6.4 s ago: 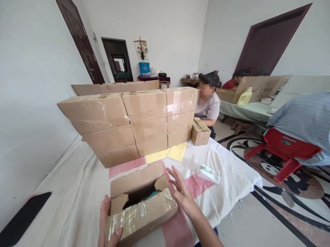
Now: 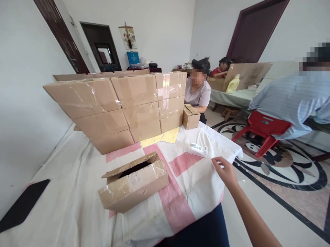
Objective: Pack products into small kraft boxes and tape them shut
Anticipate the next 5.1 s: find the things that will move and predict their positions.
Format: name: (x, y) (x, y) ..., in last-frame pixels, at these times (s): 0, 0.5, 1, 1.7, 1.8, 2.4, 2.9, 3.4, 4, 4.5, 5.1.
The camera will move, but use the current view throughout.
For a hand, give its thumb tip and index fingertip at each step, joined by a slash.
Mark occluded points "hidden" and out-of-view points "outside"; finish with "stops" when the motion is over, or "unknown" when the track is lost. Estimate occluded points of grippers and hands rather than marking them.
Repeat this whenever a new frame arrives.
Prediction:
strip of clear tape: hidden hidden hidden hidden hidden hidden hidden hidden (212, 158) (191, 183) (184, 192)
right hand: (213, 160)/(212, 161) (208, 146)/(203, 145) (203, 145)/(201, 147) (202, 147)/(203, 147) (201, 146)/(204, 147) (204, 147)/(206, 148) (207, 150)/(208, 151) (207, 151)/(208, 151) (217, 157)/(211, 161) (196, 183)/(191, 180) (190, 193)/(189, 196)

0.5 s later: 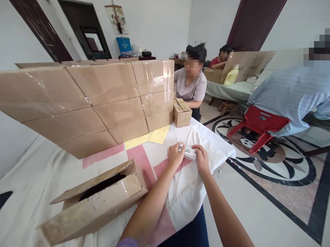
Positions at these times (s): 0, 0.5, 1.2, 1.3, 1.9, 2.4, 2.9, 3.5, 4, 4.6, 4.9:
strip of clear tape: hidden hidden hidden hidden hidden hidden hidden (199, 168) (168, 204) (154, 224) (141, 210)
left hand: (183, 144)/(184, 143) (182, 145)/(184, 145) (186, 156)/(188, 144) (187, 156)/(188, 144) (187, 157)/(185, 139) (188, 157)/(184, 138) (188, 157)/(185, 140) (193, 157)/(193, 148) (168, 200)/(169, 206) (145, 230)/(147, 232) (89, 211)/(95, 195)
right hand: (198, 149)/(193, 148) (193, 148)/(191, 150) (190, 151)/(192, 151) (190, 150)/(192, 151) (193, 150)/(196, 151) (196, 154)/(197, 155) (197, 155)/(198, 155) (204, 168)/(198, 170) (175, 205)/(169, 199) (159, 230)/(159, 231) (145, 210)/(150, 209)

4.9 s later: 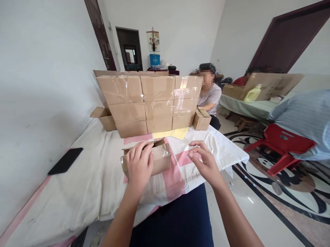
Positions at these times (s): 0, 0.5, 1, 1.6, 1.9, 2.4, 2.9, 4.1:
small taped kraft box: (148, 158) (148, 160) (149, 159) (147, 162) (168, 170) (215, 132) hidden hidden
small kraft box with printed flap: (106, 119) (106, 119) (106, 119) (106, 119) (106, 119) (106, 119) (106, 119) (94, 115)
strip of clear tape: (185, 155) (157, 145) hidden hidden hidden hidden hidden hidden
left hand: (152, 153)/(155, 147) (158, 160)/(156, 149) (158, 159)/(155, 149) (157, 165)/(160, 154) (160, 169)/(161, 163) (150, 173)/(151, 175) (150, 172)/(151, 175) (106, 124)/(87, 124)
right hand: (188, 153)/(188, 157) (159, 145)/(160, 148) (158, 147)/(157, 137) (165, 155)/(165, 142) (184, 175)/(193, 151) (217, 135)/(233, 128) unknown

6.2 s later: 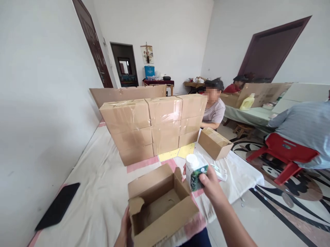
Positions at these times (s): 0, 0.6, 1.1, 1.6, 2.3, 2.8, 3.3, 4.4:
small kraft box with printed flap: hidden (168, 209) (170, 210) (168, 201) (164, 209) (164, 210) (161, 204) (150, 195)
green and white product carton: (195, 173) (160, 202) (158, 213) (163, 206) (163, 206) hidden hidden hidden
right hand: (199, 174)/(191, 163) (166, 206)/(162, 196) (165, 215)/(158, 211) unknown

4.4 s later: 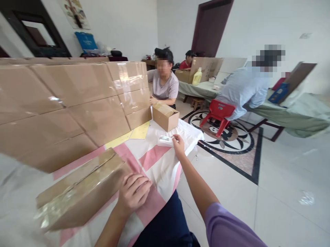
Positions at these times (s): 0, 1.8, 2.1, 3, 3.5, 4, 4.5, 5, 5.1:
left hand: (145, 182)/(150, 184) (169, 150)/(163, 131) stops
right hand: (174, 138)/(173, 136) (170, 141)/(172, 142) (170, 140)/(172, 142) (173, 143)/(175, 146) stops

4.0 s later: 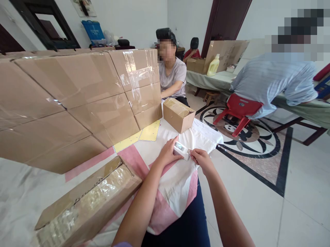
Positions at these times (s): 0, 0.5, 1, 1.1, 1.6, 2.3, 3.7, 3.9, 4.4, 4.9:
white tape dispenser: (181, 150) (182, 148) (182, 149) (183, 149) (183, 151) (181, 156) (167, 167) stops
small kraft box with printed flap: (90, 204) (90, 204) (90, 204) (90, 204) (90, 204) (90, 204) (90, 204) (90, 204) (96, 201) (99, 196)
strip of clear tape: hidden hidden hidden hidden hidden hidden (125, 219) (120, 220) (122, 210) (102, 189)
left hand: (184, 158)/(178, 135) (183, 158)/(178, 135) (183, 158)/(178, 135) (183, 158)/(179, 136) (182, 158)/(179, 136) (184, 161)/(178, 140) (109, 240)/(121, 232) (107, 236)/(120, 225) (100, 227)/(87, 223) (102, 211)/(97, 189)
right hand: (190, 151)/(191, 156) (190, 152)/(190, 156) (190, 153)/(191, 157) (189, 153)/(191, 157) (188, 152)/(190, 157) (188, 157)/(193, 160) (130, 223)/(129, 211) (124, 224)/(123, 219) (125, 214)/(123, 215) (100, 186)/(108, 187)

